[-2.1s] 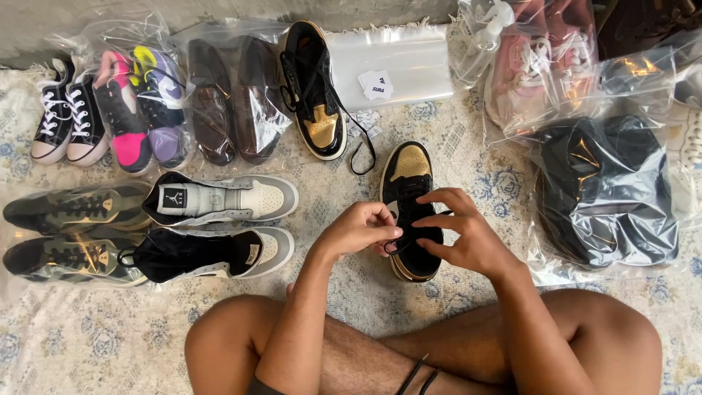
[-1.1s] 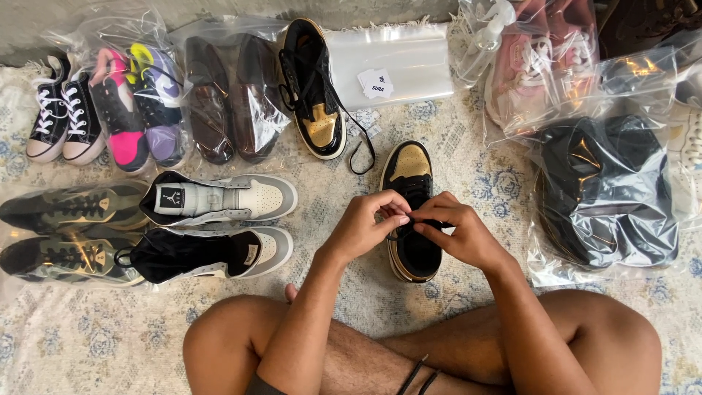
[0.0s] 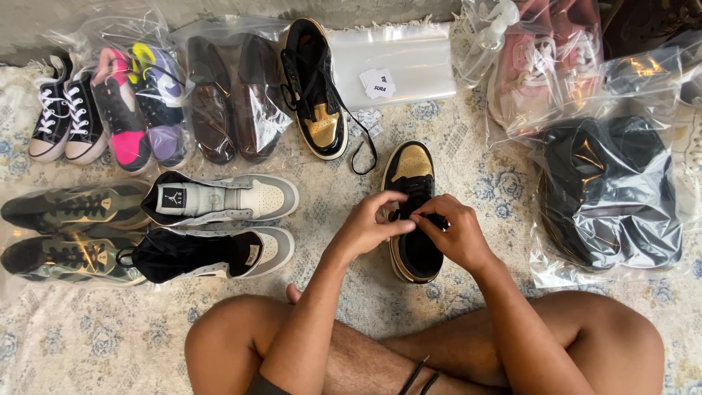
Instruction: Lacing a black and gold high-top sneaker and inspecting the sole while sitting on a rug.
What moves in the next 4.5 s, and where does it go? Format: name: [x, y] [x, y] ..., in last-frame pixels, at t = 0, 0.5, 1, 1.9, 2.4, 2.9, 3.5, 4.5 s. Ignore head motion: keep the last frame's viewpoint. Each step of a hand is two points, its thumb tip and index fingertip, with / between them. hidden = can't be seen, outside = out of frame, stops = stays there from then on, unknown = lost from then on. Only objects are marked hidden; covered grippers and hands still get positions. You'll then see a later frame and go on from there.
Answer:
left hand: [412, 224]/[403, 198] [402, 215]/[408, 217] [394, 224]/[405, 212] [386, 211]/[393, 202] [384, 233]/[387, 228] [384, 221]/[386, 216] [405, 233]/[404, 213] [396, 221]/[400, 216]
right hand: [416, 217]/[419, 215] [416, 221]/[419, 219] [417, 221]/[416, 218] [417, 226]/[417, 221] [418, 222]/[416, 219] [417, 225]/[417, 215] [454, 222]/[449, 220] [449, 221]/[445, 220]

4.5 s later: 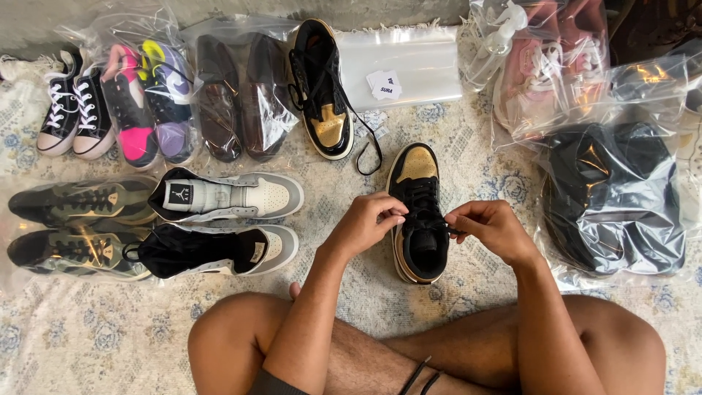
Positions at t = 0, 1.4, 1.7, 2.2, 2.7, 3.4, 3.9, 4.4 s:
left hand: [401, 219]/[405, 214] [397, 223]/[403, 219] [396, 222]/[394, 222] [393, 223]/[387, 224] [395, 227]/[400, 216] [390, 223]/[399, 209] [384, 218]/[391, 209] [379, 222]/[379, 215]
right hand: [454, 220]/[449, 219] [454, 227]/[456, 215] [457, 226]/[456, 220] [459, 224]/[460, 218] [460, 223]/[459, 208] [461, 220]/[463, 192] [464, 220]/[465, 190] [467, 219]/[471, 185]

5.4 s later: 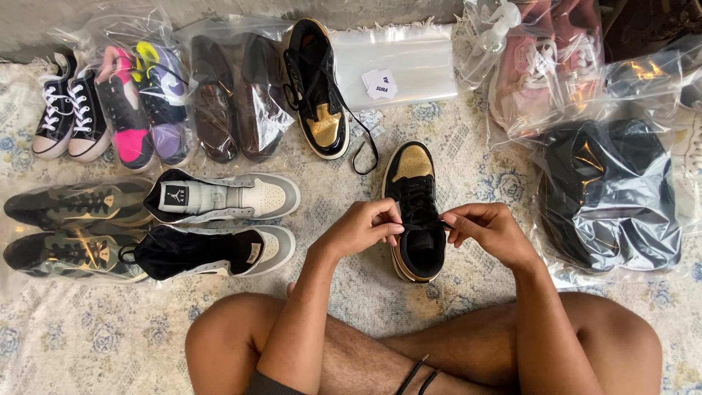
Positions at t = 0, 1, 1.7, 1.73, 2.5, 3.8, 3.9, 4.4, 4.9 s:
black and gold sneaker: [416, 211] [423, 213] [425, 180] [428, 181] [423, 229] [402, 203] [414, 209] [427, 226] [411, 250]
left hand: [400, 227]/[398, 226] [385, 182]/[376, 171] [375, 198]/[367, 172] [380, 203]/[374, 174] [400, 188]/[399, 160] [385, 179]/[389, 176] [411, 189]/[405, 177] [427, 221]/[404, 158] [367, 199]/[391, 153]
right hand: [453, 220]/[447, 219] [449, 247]/[446, 201] [487, 177]/[492, 159] [486, 178]/[492, 158] [430, 208]/[442, 170] [425, 253]/[423, 208] [420, 228]/[464, 167] [409, 239]/[432, 202] [392, 265]/[406, 226]

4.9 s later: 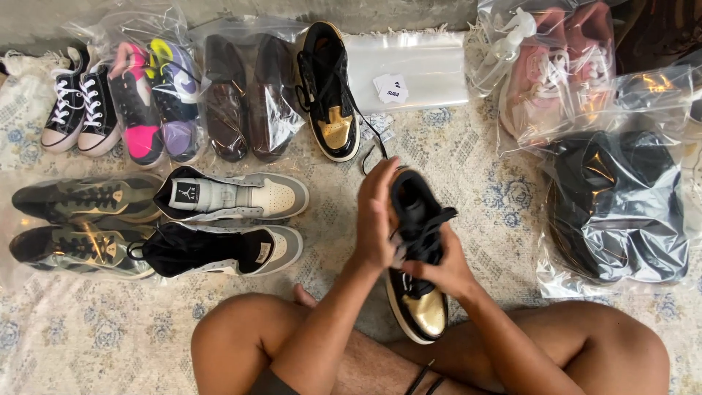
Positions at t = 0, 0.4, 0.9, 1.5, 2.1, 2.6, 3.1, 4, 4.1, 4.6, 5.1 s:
black and gold sneaker: [418, 252] [474, 195] [436, 218] [422, 201] [443, 240] [457, 209] [461, 208] [474, 177] [476, 183] [459, 118] [452, 105]
left hand: [379, 199]/[404, 155] [488, 279]/[483, 222] [442, 218]/[427, 162] [451, 233]/[419, 175] [433, 267]/[427, 224] [394, 249]/[395, 179] [400, 246]/[392, 197] [461, 248]/[427, 199] [471, 255]/[436, 203] [442, 235]/[421, 191] [433, 238]/[414, 196]
right hand: [399, 266]/[413, 228] [492, 229]/[472, 199] [454, 215]/[459, 184] [403, 255]/[443, 179] [470, 263]/[486, 190] [495, 232]/[524, 176] [472, 219]/[521, 152] [425, 203]/[499, 153] [425, 195]/[500, 154] [441, 142]/[478, 99] [447, 129]/[481, 101]

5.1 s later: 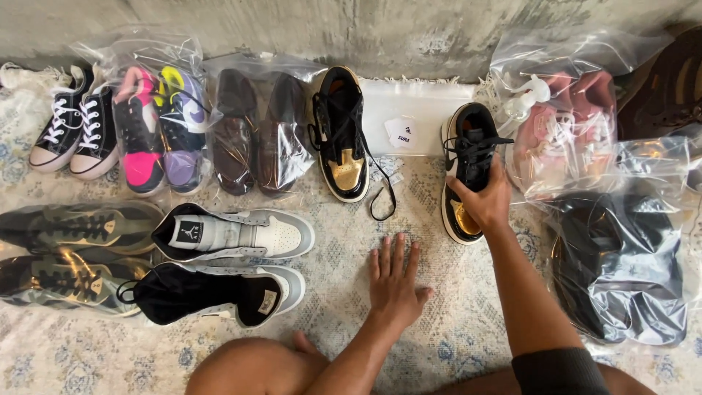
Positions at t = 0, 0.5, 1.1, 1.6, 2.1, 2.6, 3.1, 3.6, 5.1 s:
black and gold sneaker: [340, 134] [340, 134] [337, 134] [338, 134] [345, 138] [334, 139] [352, 130] [363, 181] [412, 276]
black shoelace: [372, 160] [372, 160] [372, 160] [372, 160] [372, 160] [372, 160] [333, 120] [338, 189] [402, 280]
left hand: [431, 287]/[413, 243] [429, 288]/[412, 243] [439, 283]/[417, 243] [425, 289]/[415, 248] [451, 290]/[426, 249] [431, 292]/[412, 245] [447, 282]/[429, 254] [427, 310]/[407, 296] [418, 294]/[384, 255]
right hand: [449, 182]/[481, 158] [362, 165]/[379, 140] [348, 125]/[365, 134] [358, 124]/[370, 129] [367, 128]/[368, 135] [337, 144]/[368, 124] [340, 135]/[369, 125] [354, 189]/[382, 171] [409, 291]/[437, 243]

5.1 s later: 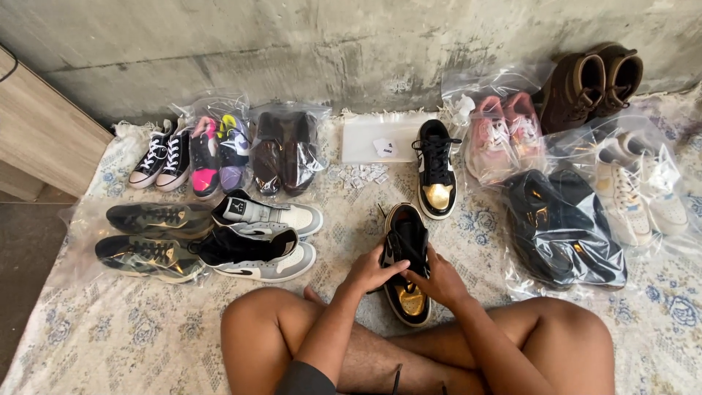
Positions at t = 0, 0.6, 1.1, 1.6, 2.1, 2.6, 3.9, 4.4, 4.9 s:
black shoelace: [399, 263] [403, 280] [406, 279] [409, 289] [411, 289] [434, 291] [451, 279] [495, 284] [479, 296]
left hand: [413, 263]/[387, 246] [390, 259]/[385, 254] [389, 268]/[380, 274] [400, 287]/[398, 278] [402, 296]/[401, 288] [424, 312]/[422, 308] [385, 233]/[388, 244] [416, 303]/[419, 297] [433, 279]/[384, 229]
right hand: [404, 273]/[429, 245] [417, 270]/[419, 279] [429, 284]/[429, 290] [411, 280]/[426, 291] [414, 287]/[416, 298] [430, 273]/[423, 281] [492, 262]/[490, 287] [563, 274]/[556, 302] [523, 268]/[516, 296]

